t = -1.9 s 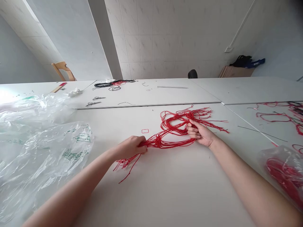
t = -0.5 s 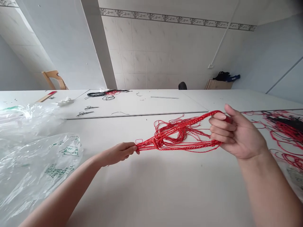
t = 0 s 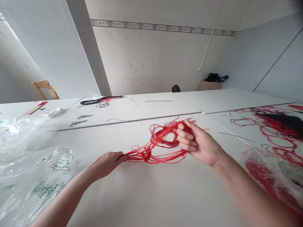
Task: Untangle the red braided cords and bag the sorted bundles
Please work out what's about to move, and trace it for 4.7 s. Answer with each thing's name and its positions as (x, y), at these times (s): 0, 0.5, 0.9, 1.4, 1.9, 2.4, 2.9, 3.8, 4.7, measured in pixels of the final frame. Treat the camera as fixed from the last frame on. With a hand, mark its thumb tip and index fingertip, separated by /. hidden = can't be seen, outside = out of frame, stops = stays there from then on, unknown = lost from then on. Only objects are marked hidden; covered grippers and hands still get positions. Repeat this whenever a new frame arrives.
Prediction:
red braided cord bundle: (149, 153) (150, 155) (149, 161) (145, 162) (139, 164) (140, 165) (140, 164) stops
left hand: (126, 156)/(119, 166) (122, 149)/(124, 152) (132, 151)/(132, 155) (149, 156)/(155, 160) (145, 152)/(147, 163) (146, 153)/(150, 163) (144, 151)/(152, 159) (142, 149)/(149, 155) (142, 151)/(151, 156)
right hand: (184, 119)/(184, 129) (171, 134)/(160, 132) (157, 143)/(151, 138) (146, 152)/(139, 147) (149, 147)/(147, 161) (148, 148)/(150, 155) (150, 144)/(152, 155) (149, 146)/(150, 149) (147, 150)/(149, 150)

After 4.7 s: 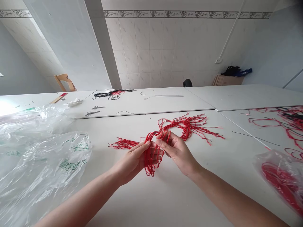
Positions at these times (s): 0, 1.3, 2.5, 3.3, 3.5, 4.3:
left hand: (150, 140)/(159, 146) (146, 137)/(152, 143) (154, 142)/(147, 154) stops
right hand: (156, 139)/(158, 140) (158, 137)/(161, 145) (164, 132)/(159, 144) (162, 133)/(156, 140) (161, 136)/(165, 150) (161, 135)/(159, 142)

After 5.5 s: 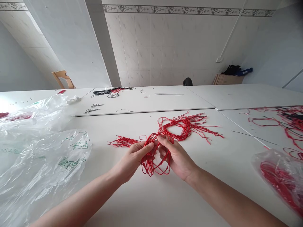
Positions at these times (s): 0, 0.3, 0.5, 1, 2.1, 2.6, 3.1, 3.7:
red braided cord bundle: (151, 155) (152, 157) (154, 157) (155, 158) (156, 157) (157, 154) (163, 129) (164, 133)
left hand: (156, 142)/(161, 149) (157, 143)/(163, 148) (158, 145)/(163, 151) (160, 147)/(165, 154) (144, 137)/(149, 135) (140, 183)/(172, 175) (143, 134)/(143, 147) (138, 143)/(140, 152)
right hand: (157, 136)/(162, 146) (158, 138)/(161, 146) (156, 138)/(158, 147) (155, 140)/(158, 148) (158, 143)/(164, 156) (165, 47)/(171, 73) (203, 101)/(196, 101) (196, 109)/(193, 107)

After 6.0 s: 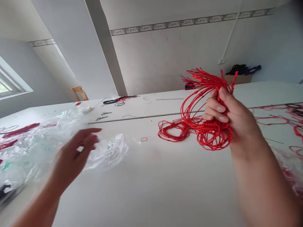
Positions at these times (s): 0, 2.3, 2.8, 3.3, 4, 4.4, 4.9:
red braided cord bundle: (211, 113) hidden hidden (157, 148) (155, 151) (160, 152) (152, 153)
clear plastic bag with green print: (105, 151) hidden hidden (158, 150) (164, 159) (162, 160) (153, 151)
left hand: (92, 138)/(96, 132) (137, 142)/(145, 142) (171, 161)/(188, 174) (165, 190)/(178, 181) (176, 219)/(193, 208) (135, 148)/(131, 139) (107, 125)/(106, 124)

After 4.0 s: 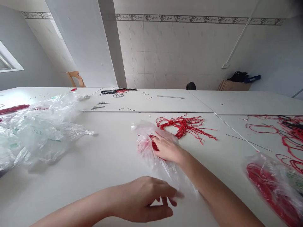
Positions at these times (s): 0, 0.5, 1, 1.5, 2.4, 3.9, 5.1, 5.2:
red braided cord bundle: (151, 146) (158, 147) (151, 147) (135, 152) (138, 170) (146, 167) (135, 158) (135, 159)
clear plastic bag with green print: (160, 154) (160, 155) (152, 145) (138, 140) (141, 165) (146, 159) (143, 153) (143, 153)
left hand: (169, 213)/(186, 204) (134, 141)/(129, 132) (106, 114)/(104, 113) unknown
right hand: (157, 147)/(156, 144) (183, 191)/(166, 173) (186, 163)/(176, 152) (191, 136)/(193, 140) (135, 154)/(144, 120) (156, 137)/(156, 140) (136, 157)/(137, 140) (136, 157)/(137, 140)

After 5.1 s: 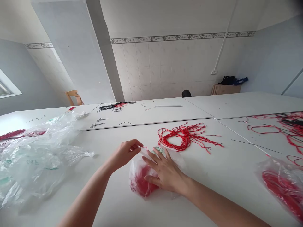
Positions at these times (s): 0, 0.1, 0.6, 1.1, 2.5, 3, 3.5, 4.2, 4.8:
red braided cord bundle: (143, 180) (144, 181) (145, 179) (147, 178) outside (301, 197) (290, 193) stops
clear plastic bag with green print: (151, 173) (152, 173) (153, 172) (155, 173) outside outside (302, 200) stops
coiled red cord bundle: (185, 137) (185, 137) (185, 137) (185, 137) (185, 137) (185, 137) (185, 137) (180, 139) (178, 143)
left hand: (141, 149)/(142, 149) (140, 150)/(141, 151) (140, 153)/(140, 155) (140, 148)/(140, 153) (141, 147)/(140, 149) (141, 147)/(140, 151) (141, 151)/(140, 148) (141, 148)/(141, 151) (143, 150)/(142, 153)
right hand: (144, 178)/(142, 157) (144, 179)/(143, 158) (144, 179)/(142, 162) (147, 172)/(144, 163) (279, 176)/(281, 162) (281, 180)/(280, 167) unknown

